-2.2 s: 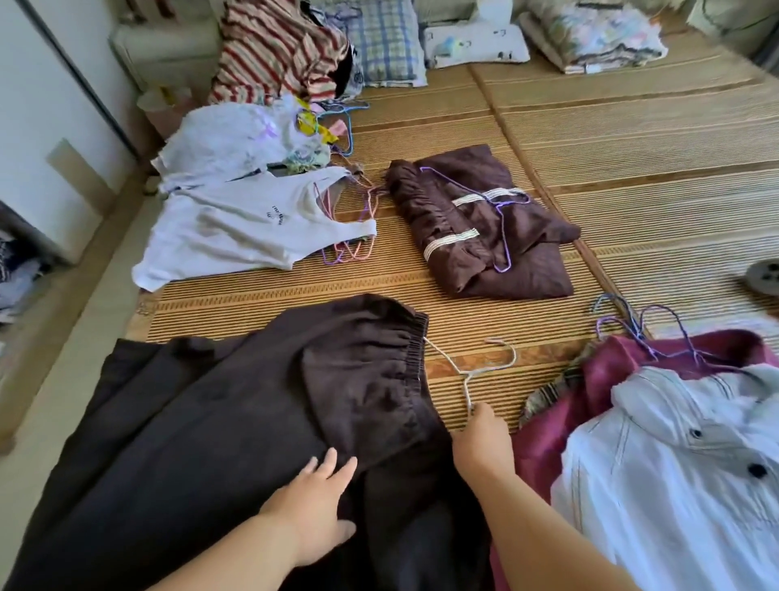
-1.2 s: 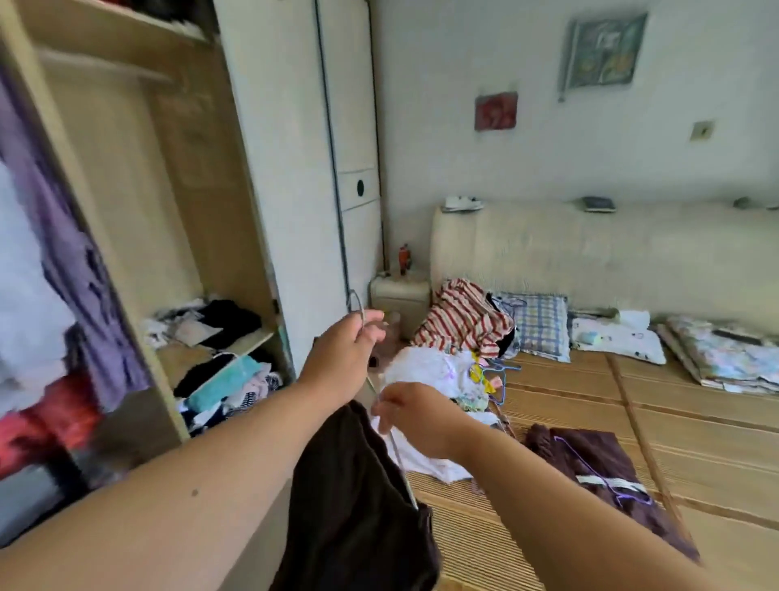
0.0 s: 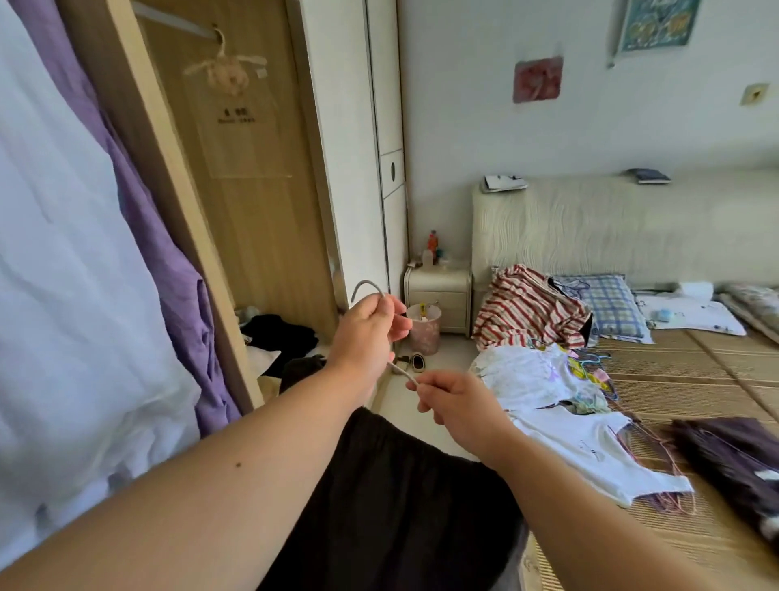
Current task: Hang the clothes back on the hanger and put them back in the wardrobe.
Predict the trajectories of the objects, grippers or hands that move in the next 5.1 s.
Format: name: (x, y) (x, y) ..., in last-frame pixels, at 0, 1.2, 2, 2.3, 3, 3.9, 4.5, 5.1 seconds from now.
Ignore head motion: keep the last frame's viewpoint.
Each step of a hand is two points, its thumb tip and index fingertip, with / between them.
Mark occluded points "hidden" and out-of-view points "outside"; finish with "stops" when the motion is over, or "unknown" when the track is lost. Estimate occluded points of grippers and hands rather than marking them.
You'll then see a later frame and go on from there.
black trousers on white hanger: (396, 518) (454, 290) (553, 310) (556, 323) (554, 332) (532, 291) (474, 243) (434, 212)
bunch of floral, yellow and pink clothes on hangers: (536, 378) (536, 378) (536, 378) (536, 378) (569, 377) (556, 305) (494, 212) (450, 179)
left hand: (385, 296)/(407, 313) (490, 241)/(492, 245) (581, 286)/(586, 289) (577, 307)/(583, 308) (567, 323)/(574, 323) (548, 270)/(552, 272) (483, 196)/(487, 199) (456, 133)/(462, 133)
right hand: (420, 384)/(408, 396) (520, 288)/(524, 285) (595, 329)/(611, 325) (585, 355)/(606, 357) (587, 373)/(596, 378) (576, 309)/(575, 308) (521, 210)/(523, 208) (456, 164)/(460, 162)

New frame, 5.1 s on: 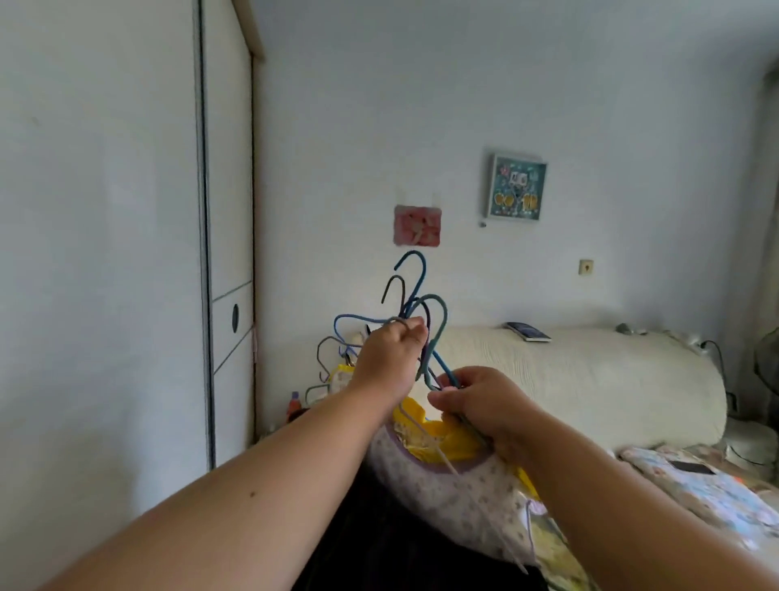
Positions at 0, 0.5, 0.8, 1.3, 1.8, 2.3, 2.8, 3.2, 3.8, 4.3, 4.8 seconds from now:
black trousers on white hanger: (377, 548) outside outside outside outside outside outside outside outside outside outside
bunch of floral, yellow and pink clothes on hangers: (450, 481) (492, 518) (471, 524) (472, 530) (483, 554) (474, 547) (473, 532) (429, 527) (405, 539) (306, 492) outside
left hand: (421, 320)/(423, 316) (441, 343)/(446, 353) (420, 360)/(431, 366) (417, 364)/(427, 364) (421, 379)/(431, 378) (395, 375)/(406, 369) (409, 357)/(415, 357) (365, 362)/(376, 359) (349, 351)/(360, 362) (211, 201)/(233, 174) outside
right hand: (425, 397)/(431, 389) (430, 402)/(443, 437) (429, 422)/(432, 440) (441, 434)/(433, 432) (435, 442)/(436, 445) (498, 426)/(497, 429) (470, 441)/(468, 457) (495, 412)/(483, 416) (424, 459)/(412, 479) (355, 457)/(314, 306) outside

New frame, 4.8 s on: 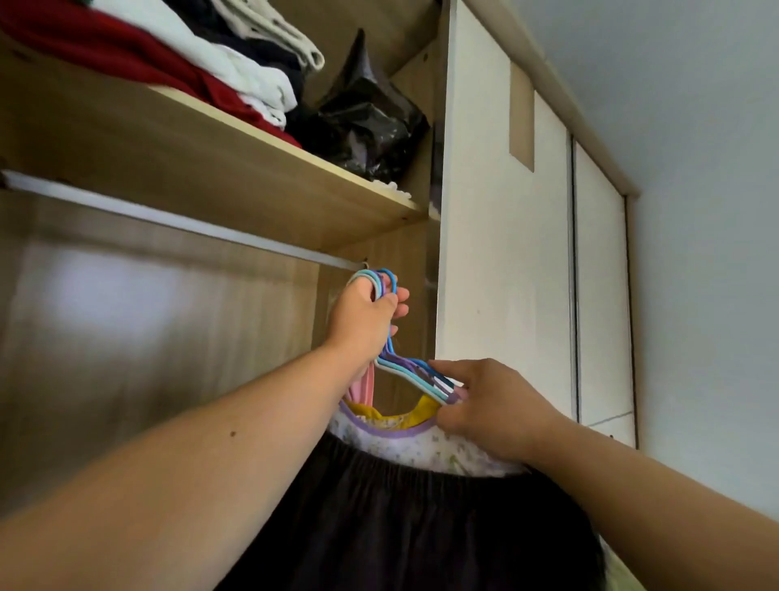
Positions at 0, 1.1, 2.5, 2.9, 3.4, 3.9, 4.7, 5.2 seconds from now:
black trousers on white hanger: (414, 530) (334, 346) (327, 377) stops
bunch of floral, yellow and pink clothes on hangers: (408, 439) (335, 304) (375, 347) stops
left hand: (387, 291)/(399, 281) (338, 254)/(325, 230) (360, 301)/(360, 259) (538, 400)/(537, 340) outside outside outside outside
right hand: (436, 406)/(414, 360) (343, 292)/(347, 287) (356, 289)/(364, 248) (541, 412)/(544, 351) outside outside outside outside

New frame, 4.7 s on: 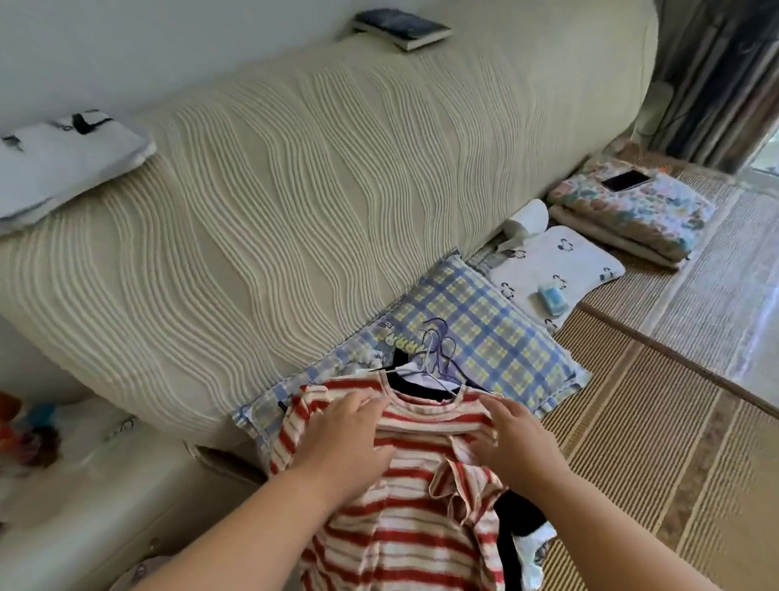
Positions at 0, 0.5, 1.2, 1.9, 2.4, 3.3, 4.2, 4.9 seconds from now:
bunch of shirts on hangers with red-striped shirt: (408, 500) (408, 500) (417, 459) outside hidden hidden hidden hidden
left hand: (394, 441)/(389, 385) (394, 392)/(391, 359) (416, 371)/(405, 336) outside unknown
right hand: (466, 438)/(476, 388) (437, 379)/(459, 349) (438, 392)/(446, 393) outside unknown

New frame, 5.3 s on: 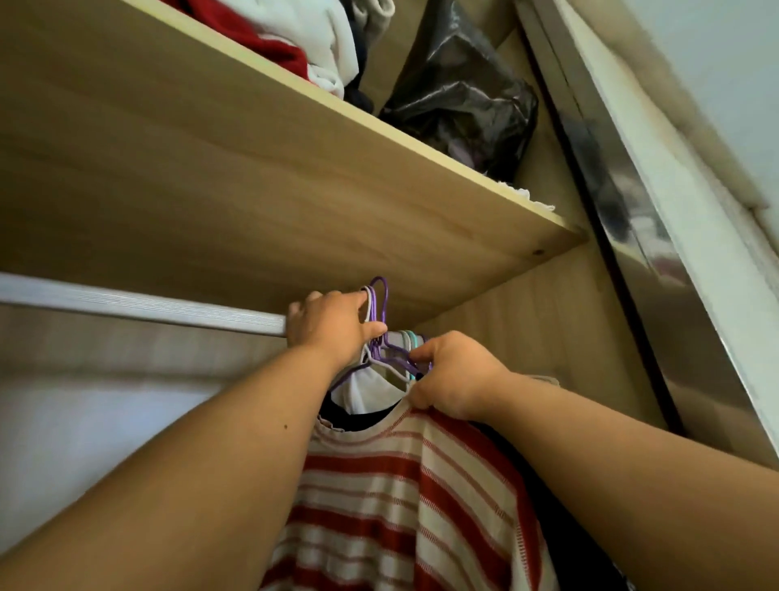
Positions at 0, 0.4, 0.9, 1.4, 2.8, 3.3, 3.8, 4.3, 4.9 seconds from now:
bunch of shirts on hangers with red-striped shirt: (402, 500) (394, 517) (393, 530) outside stops
left hand: (383, 320)/(365, 306) (385, 359)/(373, 308) (380, 362)/(361, 311) (611, 486)/(574, 382) unknown
right hand: (409, 396)/(403, 367) (407, 441)/(407, 412) (394, 411)/(408, 412) (609, 507)/(591, 365) unknown

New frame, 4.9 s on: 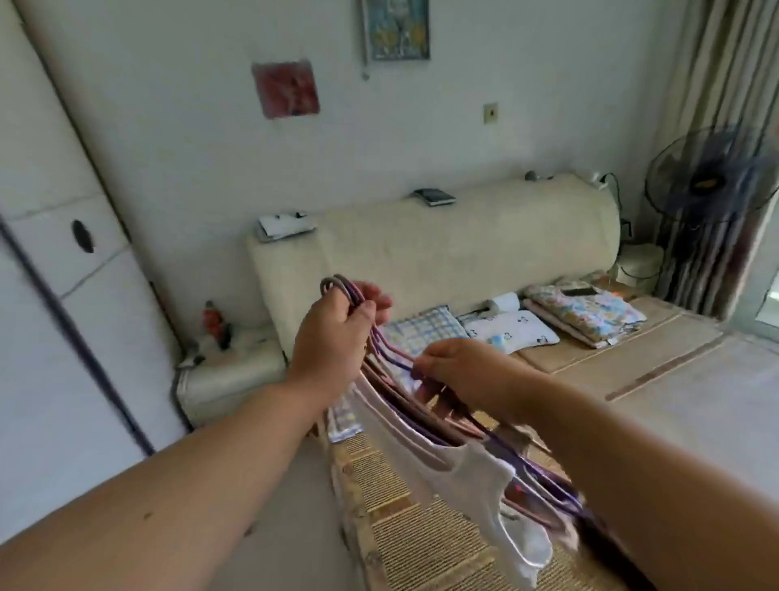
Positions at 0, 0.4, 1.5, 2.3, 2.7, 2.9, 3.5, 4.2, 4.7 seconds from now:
bunch of tank tops on pink and purple hangers: (456, 469) (249, 516) hidden hidden hidden hidden hidden hidden hidden
left hand: (365, 303)/(378, 299) (26, 282)/(22, 250) unknown
right hand: (414, 364)/(412, 384) (73, 435)/(95, 426) unknown

